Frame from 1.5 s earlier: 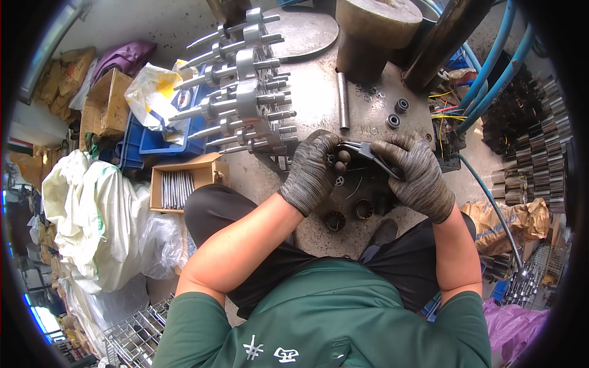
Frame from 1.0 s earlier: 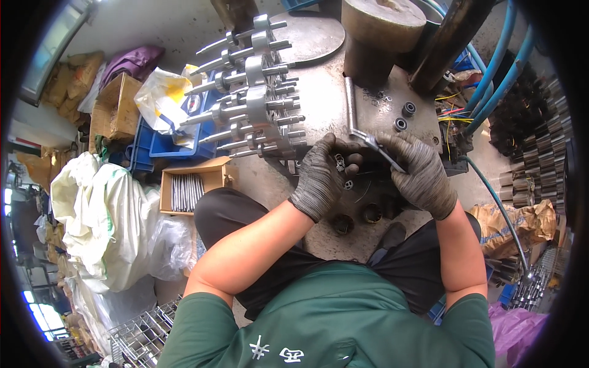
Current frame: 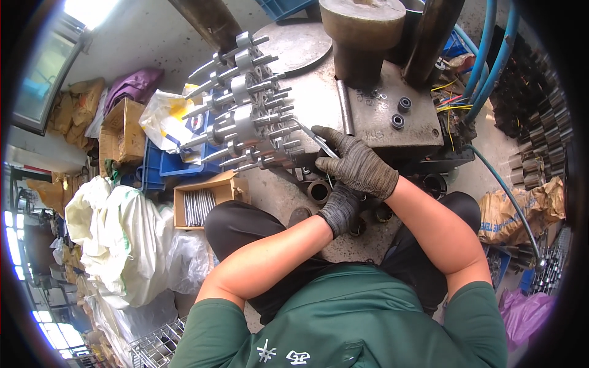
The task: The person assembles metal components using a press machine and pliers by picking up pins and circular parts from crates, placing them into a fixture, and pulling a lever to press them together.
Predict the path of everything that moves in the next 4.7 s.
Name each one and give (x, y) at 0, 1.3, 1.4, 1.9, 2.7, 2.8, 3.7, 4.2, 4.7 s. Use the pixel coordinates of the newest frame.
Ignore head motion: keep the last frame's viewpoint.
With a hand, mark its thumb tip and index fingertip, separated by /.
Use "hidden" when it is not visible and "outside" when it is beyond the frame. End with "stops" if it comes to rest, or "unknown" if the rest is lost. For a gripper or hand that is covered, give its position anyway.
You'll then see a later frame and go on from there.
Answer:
bent-nose snap ring pliers: (319, 142) (384, 159) (382, 159) (380, 158) (331, 148) (330, 146) (324, 143) (319, 149) (395, 122)
bunch of small metal snap rings: hidden hidden (344, 168) (344, 169) hidden hidden (372, 197) (368, 197) (363, 186)
left hand: (375, 191)/(373, 177) (342, 139)/(347, 146) (343, 141)/(348, 144) (344, 142)/(348, 145) (371, 190)/(372, 178) (378, 193)/(379, 186) (381, 204)/(376, 185) (383, 204)/(378, 192) (366, 165)/(370, 160)
right hand: (321, 165)/(313, 132) (406, 178)/(387, 143) (406, 177)/(386, 143) (404, 176)/(384, 143) (330, 165)/(330, 139) (330, 163)/(330, 139) (325, 160)/(321, 137) (319, 155)/(314, 153) (382, 162)/(381, 133)

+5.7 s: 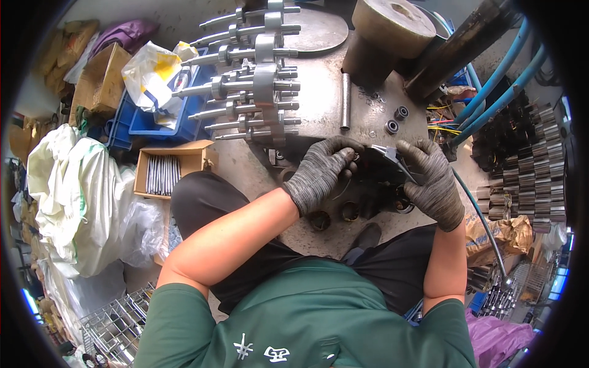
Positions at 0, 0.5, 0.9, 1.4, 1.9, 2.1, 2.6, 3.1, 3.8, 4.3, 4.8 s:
bent-nose snap ring pliers: (395, 157) (386, 167) (384, 165) (340, 88) (327, 63) (326, 60) (319, 64) (378, 121) (379, 150) (373, 153) (368, 118)
bunch of small metal snap rings: (355, 156) (355, 162) (353, 159) (346, 182) (348, 176) (347, 178) hidden hidden hidden (335, 157) (338, 162)
left hand: (353, 152)/(360, 150) (355, 155)/(360, 152) (351, 149)/(356, 149) (357, 170)/(362, 161) (356, 160)/(362, 157) (355, 160)/(359, 157) (351, 157)/(357, 156) (343, 141)/(347, 140) (341, 131)/(346, 136) (339, 132)/(342, 133) (343, 146)/(348, 137)
right hand: (412, 179)/(402, 143) (409, 179)/(390, 153) (405, 176)/(390, 152) (335, 112)/(332, 85) (318, 89)/(320, 64) (320, 85)/(321, 60) (307, 85)/(310, 60) (378, 161)/(378, 114) (392, 175)/(387, 137) (391, 176)/(379, 141) (370, 148)/(363, 113)

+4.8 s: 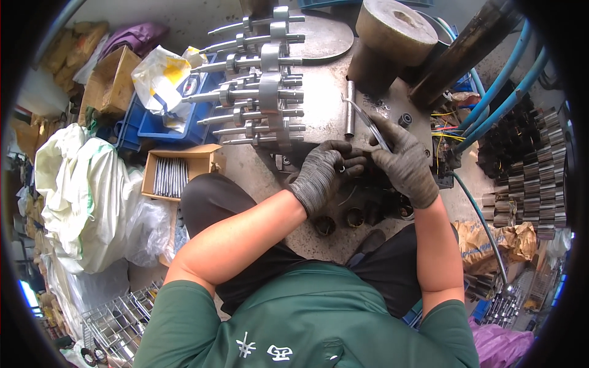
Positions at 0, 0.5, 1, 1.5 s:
bent-nose snap ring pliers: (370, 125) (322, 86) (321, 85) (318, 90)
bunch of small metal snap rings: (341, 168) (343, 184) (339, 183) hidden
left hand: (347, 152)/(351, 143) (352, 167)/(355, 162) (351, 162)/(354, 159) (350, 162)/(352, 156)
right hand: (372, 154)/(365, 120) (327, 114)/(320, 87) (325, 113)/(318, 84) (314, 111)/(308, 98)

